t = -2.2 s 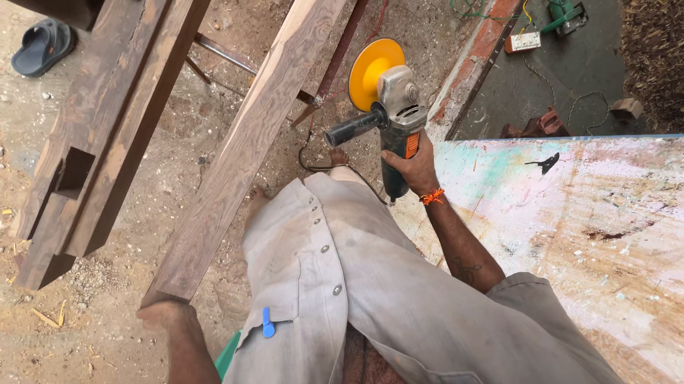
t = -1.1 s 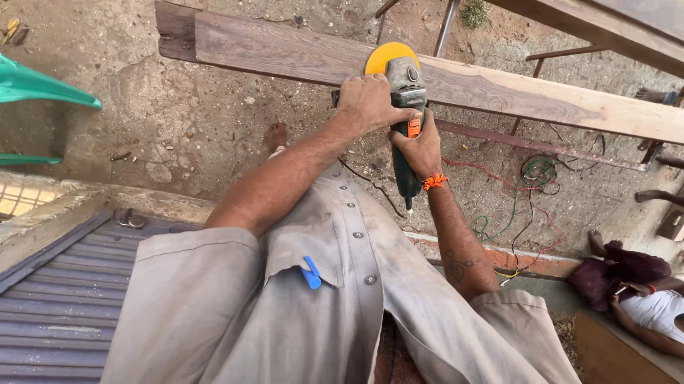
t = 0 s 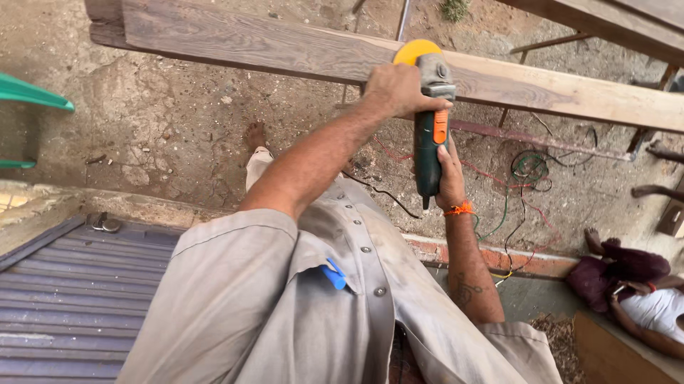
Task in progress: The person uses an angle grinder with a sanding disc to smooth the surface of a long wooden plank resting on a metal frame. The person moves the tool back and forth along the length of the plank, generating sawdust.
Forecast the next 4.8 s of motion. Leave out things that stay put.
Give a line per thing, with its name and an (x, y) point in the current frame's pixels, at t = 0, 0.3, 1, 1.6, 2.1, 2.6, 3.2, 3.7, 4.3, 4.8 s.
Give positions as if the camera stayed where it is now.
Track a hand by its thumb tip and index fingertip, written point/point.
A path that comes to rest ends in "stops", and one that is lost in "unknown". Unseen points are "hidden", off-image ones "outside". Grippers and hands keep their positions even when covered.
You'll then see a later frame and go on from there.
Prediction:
angle grinder with yellow sanding disc: (432, 115) (360, 96) (320, 84) (231, 66) (363, 97) (540, 136) (311, 101) (443, 131) (401, 93) (282, 71)
left hand: (447, 110)/(405, 90) (368, 88)/(327, 79) (323, 76)/(286, 75) (230, 58)/(197, 74) (372, 93)/(324, 87) (560, 128)/(511, 102) (317, 91)/(275, 105) (449, 123)/(404, 117) (412, 83)/(366, 79) (287, 61)/(252, 73)
right hand: (439, 147)/(437, 129) (374, 126)/(375, 103) (338, 119)/(342, 94) (262, 95)/(263, 67) (383, 132)/(387, 104) (540, 163)/(533, 144) (345, 136)/(345, 102) (456, 166)/(460, 139) (413, 127)/(417, 101) (312, 107)/(314, 75)

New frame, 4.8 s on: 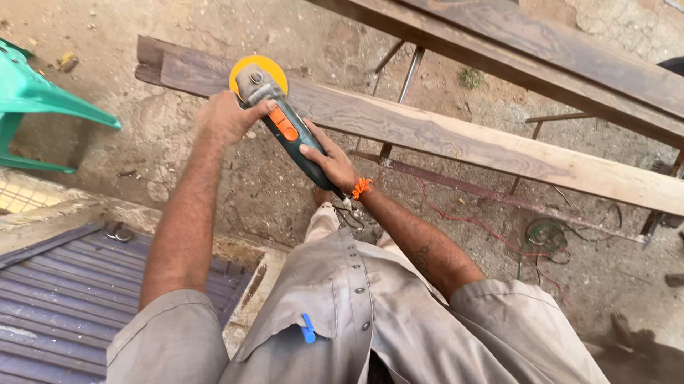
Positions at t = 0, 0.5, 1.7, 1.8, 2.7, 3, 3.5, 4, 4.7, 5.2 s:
angle grinder with yellow sanding disc: (276, 115) (380, 130) (364, 117) (361, 117) (455, 132) (395, 108) (376, 73) (385, 82) (464, 83) (428, 69)
left hand: (280, 108)/(249, 116) (410, 137)/(368, 129) (436, 134)/(390, 137) (435, 136)/(389, 140) (534, 150)/(484, 137) (479, 135)/(437, 127) (477, 125)/(447, 116) (484, 135)/(448, 125) (554, 93)/(501, 83) (526, 85)/(481, 66)
right hand: (303, 148)/(306, 118) (419, 177)/(419, 149) (432, 157)/(442, 128) (431, 159)/(442, 129) (524, 172)/(528, 143) (469, 172)/(487, 136) (453, 161)/(467, 123) (467, 178)/(482, 137) (528, 153)/(562, 121) (506, 155)/(539, 125)

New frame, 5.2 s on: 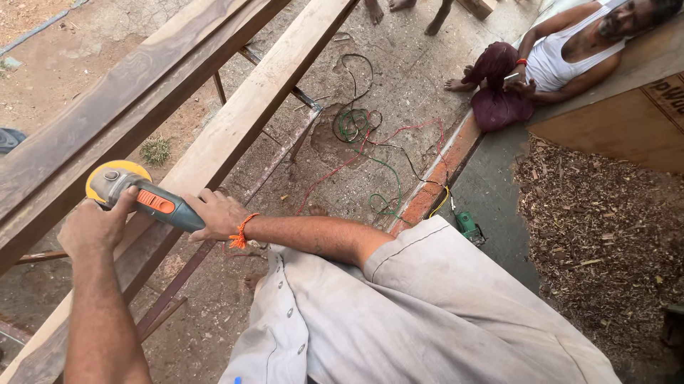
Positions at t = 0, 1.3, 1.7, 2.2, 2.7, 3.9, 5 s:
angle grinder with yellow sanding disc: (145, 197) (153, 202) (153, 202) (179, 180) (210, 199) (213, 232) (241, 250)
left hand: (135, 191)/(102, 215) (323, 215)/(298, 179) (238, 360)/(233, 363) (130, 337)/(133, 328) (130, 254)/(127, 262) (215, 269)/(209, 267) (217, 277)/(212, 271)
right hand: (190, 242)/(183, 195) (349, 181)/(290, 176) (175, 275)/(172, 232) (144, 253)/(145, 218) (184, 269)/(168, 219) (259, 291)/(252, 238) (247, 262)/(237, 243)

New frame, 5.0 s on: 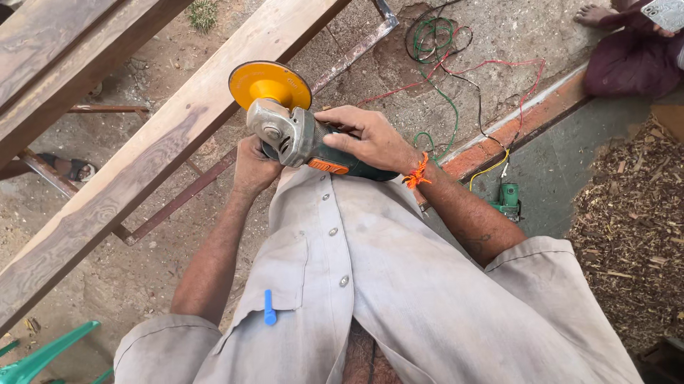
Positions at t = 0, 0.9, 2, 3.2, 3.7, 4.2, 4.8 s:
angle grinder with yellow sanding disc: (312, 145) (316, 143) (318, 136) (338, 152) (332, 148) (315, 151) (356, 137)
left hand: (295, 153)/(290, 146) (289, 154)/(286, 142) (282, 152)/(285, 149) (375, 165)/(375, 159) (367, 164)/(367, 159) (348, 168)/(348, 167) (340, 156)/(329, 159)
right hand: (331, 137)/(322, 114) (303, 121)/(293, 110) (307, 115)/(304, 109) unknown

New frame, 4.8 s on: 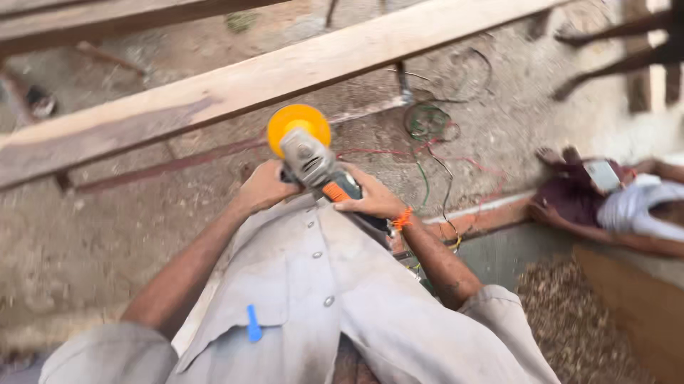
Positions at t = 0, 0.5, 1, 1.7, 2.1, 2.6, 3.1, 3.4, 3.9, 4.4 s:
angle grinder with yellow sanding disc: (325, 177) (260, 128) (197, 109) (169, 115) (75, 138) (190, 124) (335, 92) (243, 118) (209, 110) (370, 72)
left hand: (304, 188)/(293, 186) (252, 140)/(234, 155) (200, 105)/(172, 128) (163, 109)/(142, 121) (71, 137)/(58, 157) (190, 115)/(161, 135) (340, 79)/(300, 81) (239, 111)/(215, 129) (202, 99)/(180, 124) (375, 60)/(336, 69)
right hand: (336, 210)/(336, 165) (268, 148)/(272, 109) (197, 128)/(205, 85) (173, 135)/(188, 101) (75, 163)/(87, 119) (214, 148)/(218, 119) (351, 118)/(353, 98) (268, 141)/(268, 115) (244, 132)/(241, 108) (394, 96)/(391, 78)

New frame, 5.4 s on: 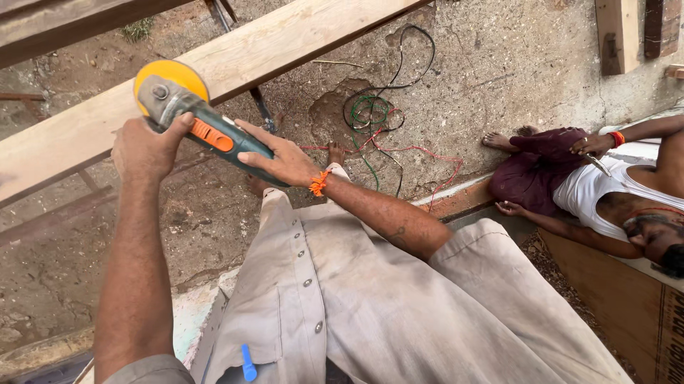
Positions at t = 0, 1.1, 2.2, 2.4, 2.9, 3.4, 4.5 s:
angle grinder with yellow sanding disc: (203, 126) (353, 48) (408, 17) (333, 59) (182, 167) (385, 122) (280, 134)
left hand: (195, 118)/(168, 143) (355, 39)/(305, 48) outside (337, 43)/(286, 34) (173, 158)/(143, 189) (388, 113)/(345, 117) (273, 121)/(240, 140)
right hand: (241, 158)/(239, 119) (380, 88)/(379, 63) (438, 41)/(422, 34) (362, 81)/(352, 66) (230, 183)/(220, 156) (415, 154)/(409, 130) (324, 170)/(318, 134)

